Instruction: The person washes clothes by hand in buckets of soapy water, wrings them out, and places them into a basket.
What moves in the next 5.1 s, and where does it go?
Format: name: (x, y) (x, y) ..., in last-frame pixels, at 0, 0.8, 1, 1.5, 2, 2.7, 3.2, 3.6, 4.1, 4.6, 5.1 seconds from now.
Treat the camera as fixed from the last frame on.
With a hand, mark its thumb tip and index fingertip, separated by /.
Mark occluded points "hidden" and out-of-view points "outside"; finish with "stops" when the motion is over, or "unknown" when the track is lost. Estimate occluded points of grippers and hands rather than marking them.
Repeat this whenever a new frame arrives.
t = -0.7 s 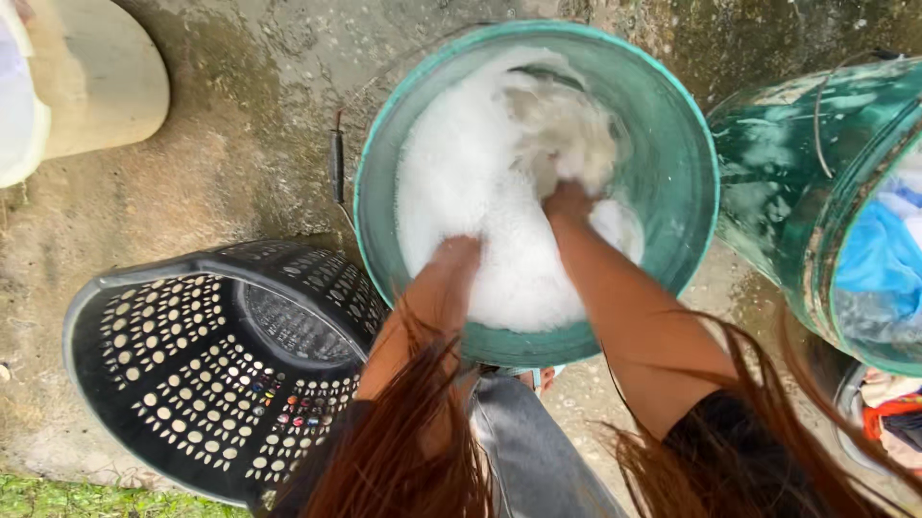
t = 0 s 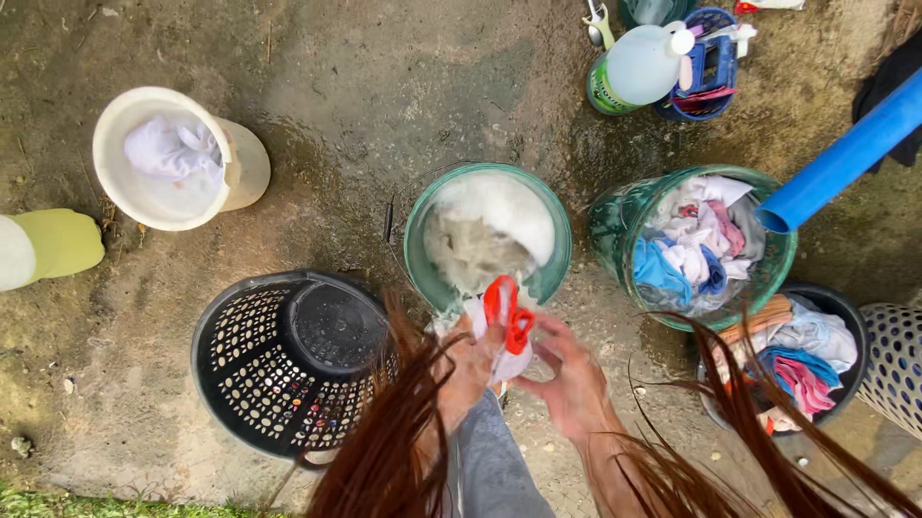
white shirt with red trim: (497, 328) (499, 277) (491, 281) (702, 232) (702, 232) (710, 238) (667, 242) outside (697, 262) (768, 276) outside
light blue garment: (657, 270) (657, 270) (657, 270) (657, 270) (657, 270) (654, 267) (698, 281) (755, 299) (641, 238) (727, 341) (908, 404)
left hand: (502, 313)/(510, 302) (519, 227)/(542, 227) (543, 243)/(557, 259) (475, 264)/(471, 257) (481, 262)/(480, 257) (641, 283)/(635, 281) (615, 271)/(601, 269) (728, 338)/(715, 329) (662, 287)/(671, 256) (693, 305)/(725, 258) outside/(916, 334)
right hand: (544, 334)/(522, 328) (523, 256)/(531, 258) (512, 297)/(510, 282) (589, 236)/(589, 207) (537, 248)/(532, 244) (686, 293)/(683, 254) (655, 271)/(653, 261) (868, 381)/(855, 356) (640, 262)/(658, 242) (753, 353)/(757, 329) outside/(861, 281)

